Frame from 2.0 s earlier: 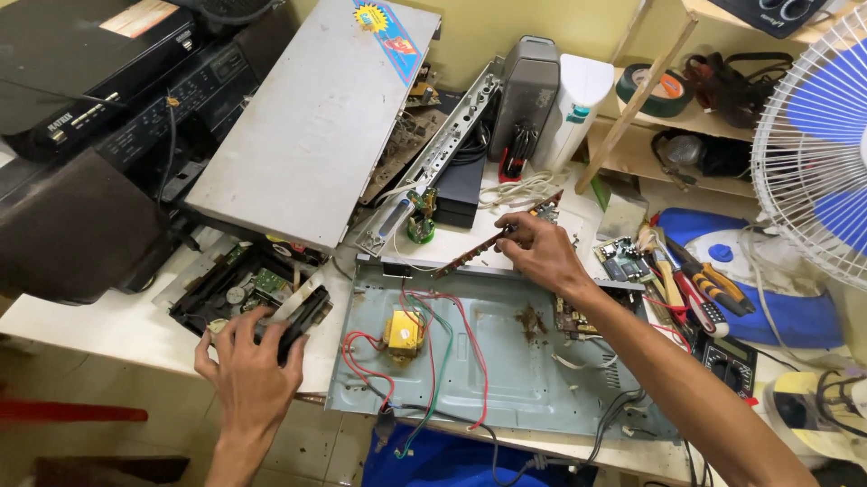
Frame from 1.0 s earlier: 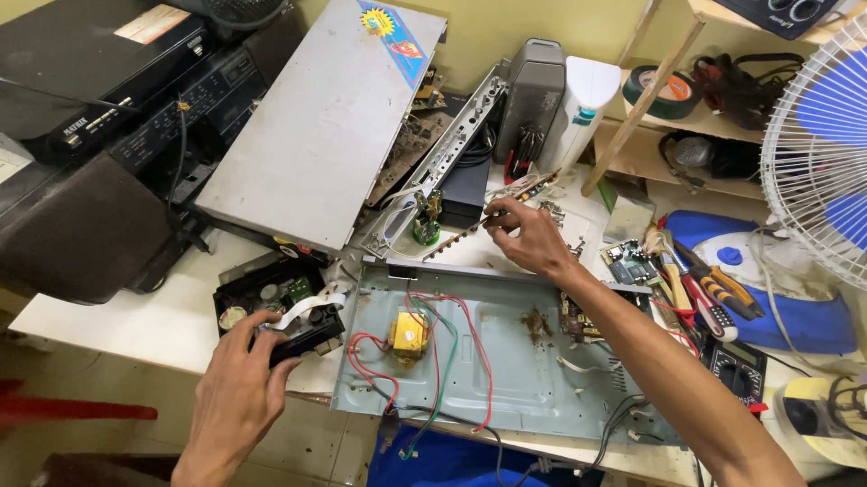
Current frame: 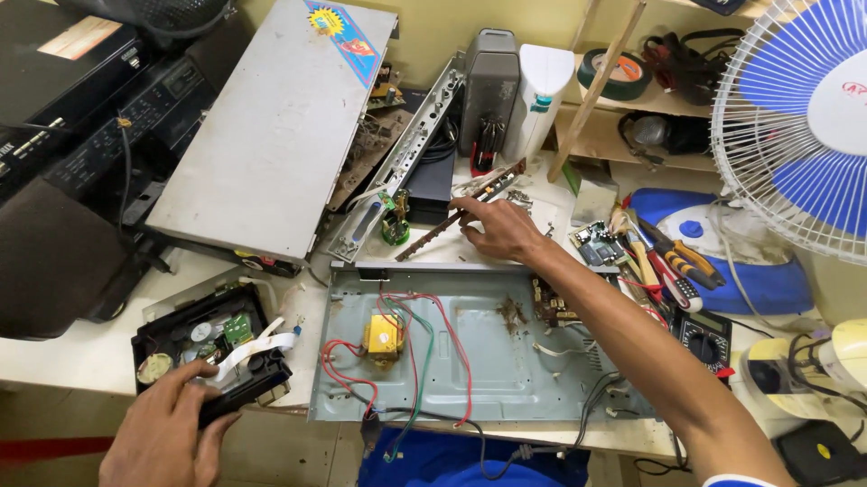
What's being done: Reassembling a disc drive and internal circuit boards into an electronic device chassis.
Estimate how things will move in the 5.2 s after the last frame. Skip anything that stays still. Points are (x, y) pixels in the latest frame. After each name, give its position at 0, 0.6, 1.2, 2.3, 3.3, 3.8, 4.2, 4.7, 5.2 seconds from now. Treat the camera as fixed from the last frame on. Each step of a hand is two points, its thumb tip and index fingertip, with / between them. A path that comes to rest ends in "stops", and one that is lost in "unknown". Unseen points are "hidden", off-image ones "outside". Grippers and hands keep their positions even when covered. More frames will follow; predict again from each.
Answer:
black disc drive mechanism: (210, 349) (213, 368) (305, 346) (362, 311) (390, 291) (421, 266) (431, 255) (398, 227) (399, 222)
long narrow circuit board: (461, 212) (463, 205) (482, 211) (508, 206) stops
left hand: (231, 423)/(213, 392) (225, 466)/(207, 428) (289, 448)/(287, 415) (332, 412)/(328, 380) (370, 380)/(359, 354) (421, 362)/(405, 330) (432, 349)/(423, 323) (397, 320)/(384, 296) (388, 320)/(382, 299)
right hand: (468, 230)/(450, 202) (488, 215)/(460, 192) (490, 225)/(470, 185) (469, 348)/(455, 348) (443, 314)/(451, 305) (471, 313)/(477, 297) (442, 328)/(431, 318) (448, 303)/(442, 305) (369, 329)/(370, 322)

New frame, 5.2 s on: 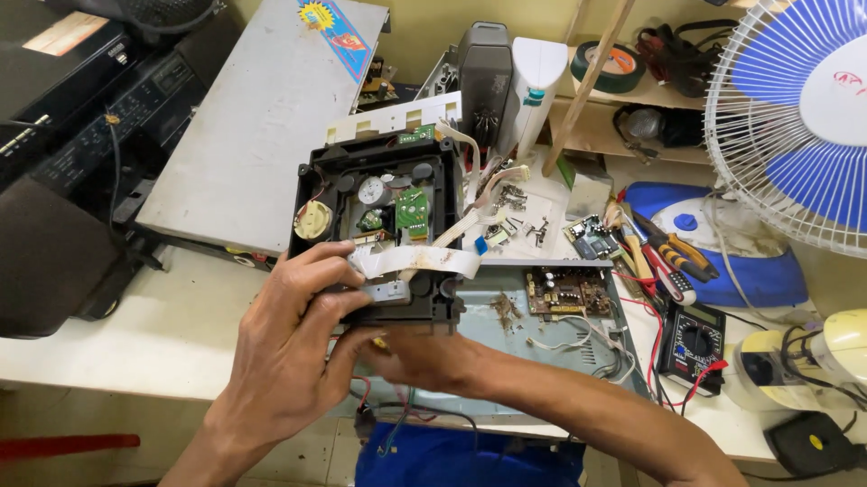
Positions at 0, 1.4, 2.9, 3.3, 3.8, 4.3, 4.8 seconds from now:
black disc drive mechanism: (382, 219) (551, 275) (550, 263) (538, 250) (526, 255) (516, 254) (532, 284)
left hand: (372, 317)/(365, 297) (489, 333)/(485, 339) (495, 317)/(493, 317) (480, 293)/(440, 216) (451, 266)/(440, 229) (448, 264)/(430, 222) (475, 273)/(473, 219)
right hand: (358, 327)/(359, 320) (722, 291)/(703, 281) (604, 248)/(597, 210) (616, 234)/(614, 218) (594, 250)/(604, 243) (615, 269)/(607, 255) (563, 286)/(541, 270)

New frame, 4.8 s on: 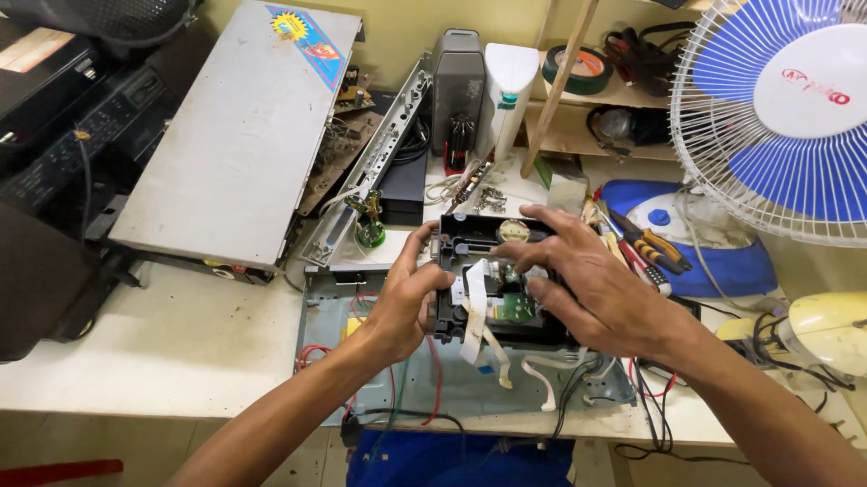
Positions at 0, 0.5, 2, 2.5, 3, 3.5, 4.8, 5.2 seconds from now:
black disc drive mechanism: (504, 284) (503, 299) (511, 305) (511, 306) (507, 304) (515, 296) (494, 265) (482, 263)
left hand: (448, 276)/(446, 223) (451, 275)/(461, 231) (462, 271)/(477, 230) (467, 271)/(475, 225) (468, 271)/(473, 227) (471, 262)/(472, 261) (453, 281)/(435, 268) (474, 294)/(445, 280)
right hand: (531, 284)/(511, 270) (512, 299)/(476, 260) (525, 284)/(506, 273) (511, 276)/(482, 268) (513, 294)/(485, 271) (521, 272)/(497, 254) (537, 304)/(541, 249) (513, 297)/(509, 259)

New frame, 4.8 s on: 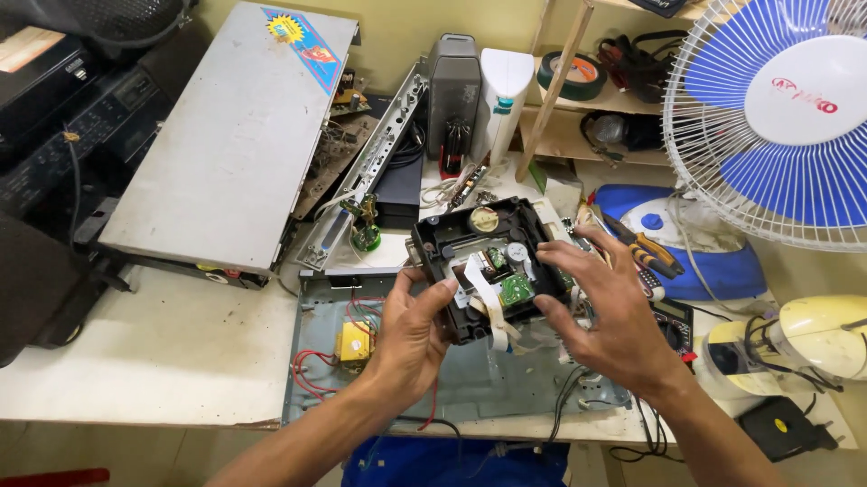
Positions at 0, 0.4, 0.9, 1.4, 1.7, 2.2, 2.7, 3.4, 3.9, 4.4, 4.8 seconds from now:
black disc drive mechanism: (494, 268) (483, 266) (496, 249) (507, 241) (512, 246) (508, 247) (492, 245) (487, 247) (490, 255) (501, 269) (510, 277)
left hand: (453, 283)/(434, 270) (475, 297)/(445, 282) (485, 284)/(454, 272) (481, 300)/(449, 268) (511, 322)/(469, 279) (509, 326)/(476, 292) (526, 337)/(484, 300) (533, 338)/(473, 314) (535, 342)/(476, 325) (548, 353)/(487, 339) (553, 362)/(495, 344)
right hand: (537, 307)/(541, 252) (514, 300)/(510, 262) (572, 271)/(575, 243) (577, 282)/(595, 229) (572, 275)/(589, 223) (563, 270)/(582, 211) (535, 333)/(531, 296) (541, 310)/(538, 287) (543, 318)/(534, 290) (538, 284)/(526, 249) (545, 283)/(533, 257)

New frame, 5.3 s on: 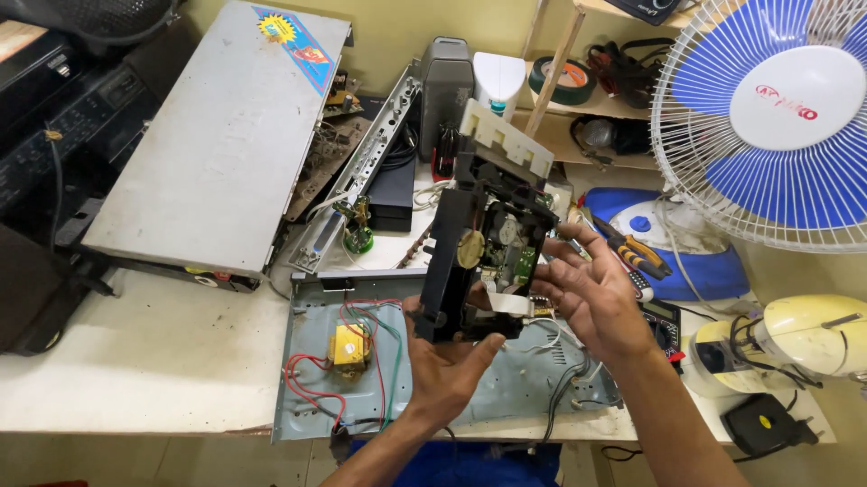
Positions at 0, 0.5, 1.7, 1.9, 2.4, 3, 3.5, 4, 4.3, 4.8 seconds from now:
black disc drive mechanism: (488, 230) (543, 292) (510, 322) (507, 312) (489, 342) (479, 339) (486, 346) (486, 353) (482, 350) (458, 343)
left hand: (500, 336)/(454, 295) (476, 334)/(455, 294) (439, 255)/(449, 255) (427, 233)/(447, 248) (442, 284)/(441, 270) (434, 281)/(437, 264) (442, 285)/(442, 264) (441, 294)/(439, 269) (441, 291)/(439, 268) (416, 277)/(417, 277)
right hand: (557, 268)/(559, 229) (555, 296)/(557, 247) (552, 338)/(564, 315) (568, 331)/(558, 307) (530, 357)/(553, 317) (580, 345)/(565, 301) (556, 295)/(542, 263) (539, 328)/(542, 263) (536, 324)/(538, 261) (534, 304)/(533, 258)

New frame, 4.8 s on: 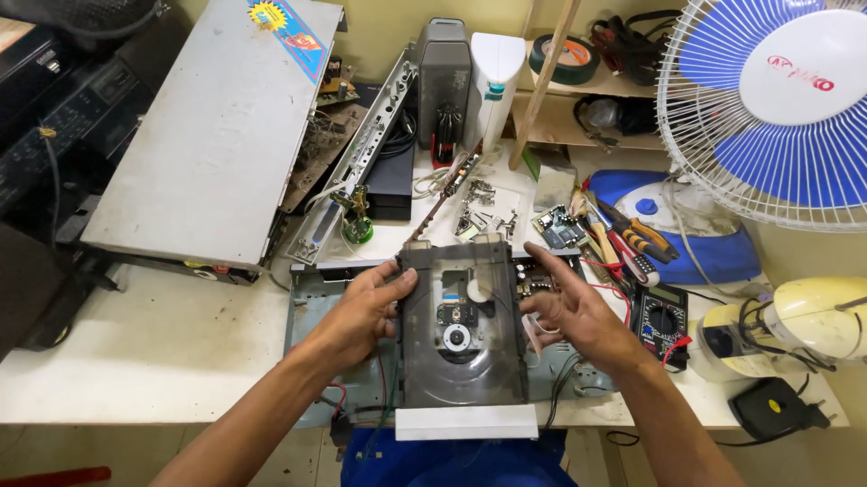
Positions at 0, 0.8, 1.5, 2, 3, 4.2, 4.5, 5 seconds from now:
black disc drive mechanism: (462, 335) (465, 370) (459, 368) (462, 361) (431, 344) (449, 349) (453, 354) (467, 353)
left hand: (418, 270)/(420, 270) (425, 293)/(431, 290) (422, 297)/(433, 290) (416, 299)/(422, 287) (391, 276)/(400, 256) (407, 288)/(410, 266) (418, 292)/(413, 264) (427, 297)/(421, 260)
right hand: (539, 296)/(538, 248) (484, 328)/(472, 310) (496, 255)/(486, 251) (497, 221)/(486, 216) (534, 263)/(519, 242) (555, 267)/(545, 250) stops

